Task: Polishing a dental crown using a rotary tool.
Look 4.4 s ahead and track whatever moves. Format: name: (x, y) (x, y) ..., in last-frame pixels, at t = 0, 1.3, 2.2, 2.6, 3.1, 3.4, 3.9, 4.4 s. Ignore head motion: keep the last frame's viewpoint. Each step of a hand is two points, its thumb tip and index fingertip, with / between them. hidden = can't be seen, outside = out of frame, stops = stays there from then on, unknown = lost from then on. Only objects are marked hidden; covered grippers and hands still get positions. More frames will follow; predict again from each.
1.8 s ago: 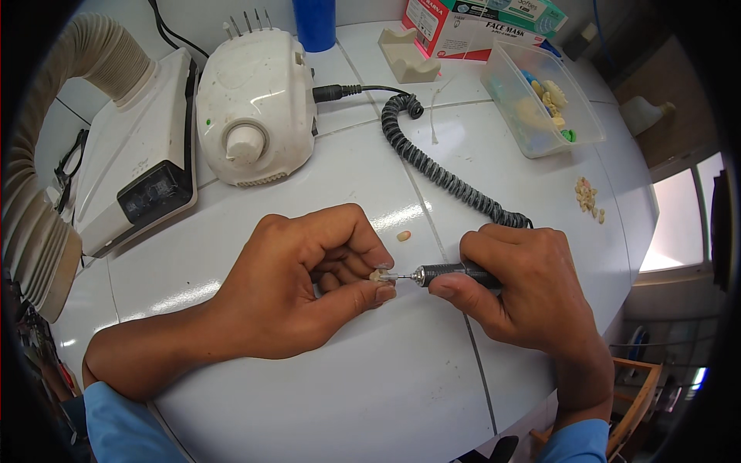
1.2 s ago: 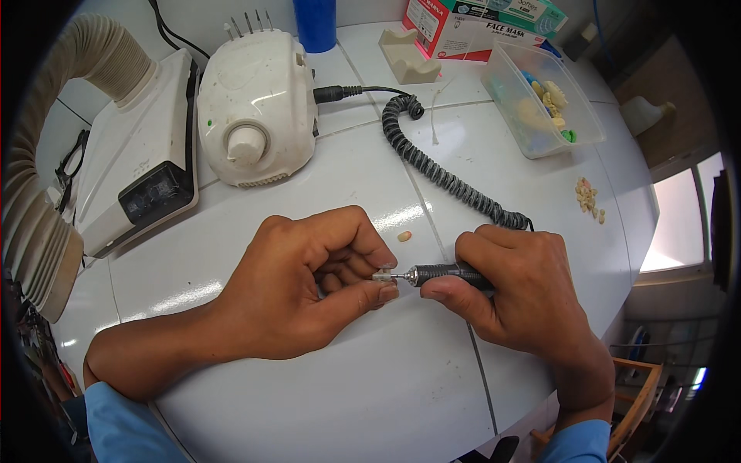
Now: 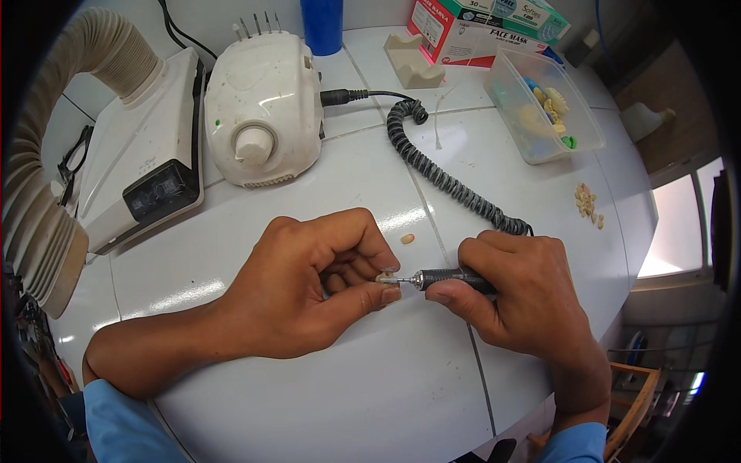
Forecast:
black rotary handpiece with coiled cord: (449, 279) (457, 277) (463, 273) (461, 273) (460, 273) (459, 274) stops
right hand: (425, 293)/(482, 284) (432, 289)/(488, 283) (439, 280)/(493, 282) (436, 282)/(490, 281) (435, 284)/(489, 282) stops

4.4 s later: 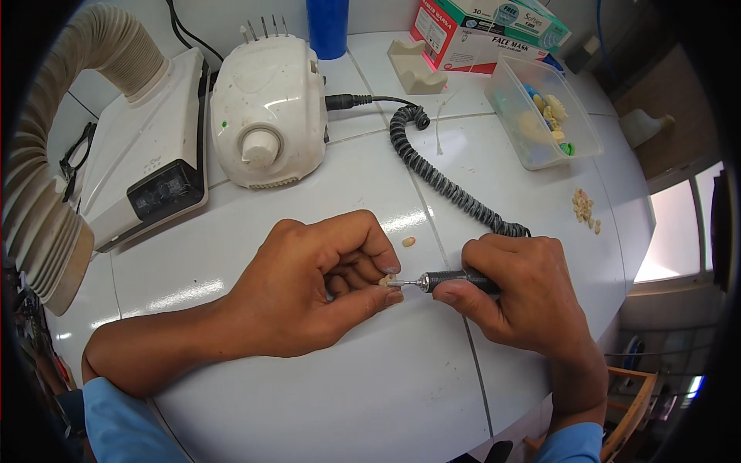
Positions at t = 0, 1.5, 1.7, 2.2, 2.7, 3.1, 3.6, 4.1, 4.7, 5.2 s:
small ivory dental crown: (388, 281) (389, 271) (387, 270) (391, 264) (391, 278) stops
black rotary handpiece with coiled cord: (455, 281) (465, 262) (467, 256) (467, 254) (462, 280) stops
left hand: (391, 298)/(382, 274) (386, 284)/(395, 269) (387, 283)/(391, 267) (392, 277)/(394, 254) (390, 290)/(391, 269) stops
right hand: (432, 292)/(486, 287) (437, 285)/(486, 273) (439, 270)/(485, 271) (441, 262)/(482, 270) (433, 299)/(482, 281) stops

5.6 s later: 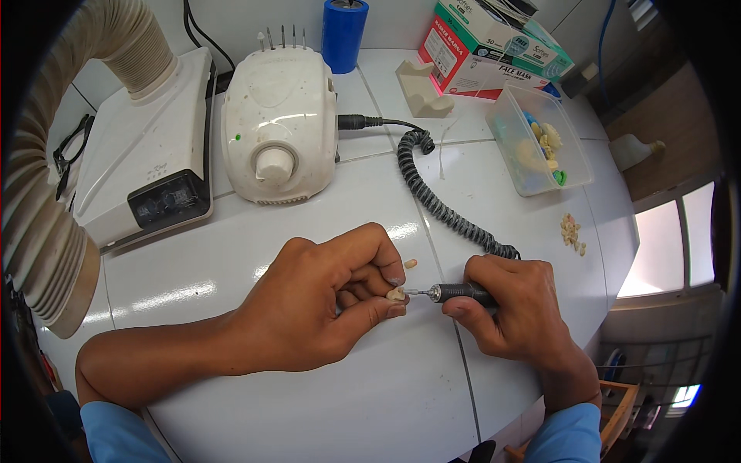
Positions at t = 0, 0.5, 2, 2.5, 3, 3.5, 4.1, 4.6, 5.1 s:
left hand: (389, 306)/(387, 281) (389, 307)/(385, 286) (390, 309)/(389, 289) (392, 312)/(388, 290) (395, 313)/(389, 293) stops

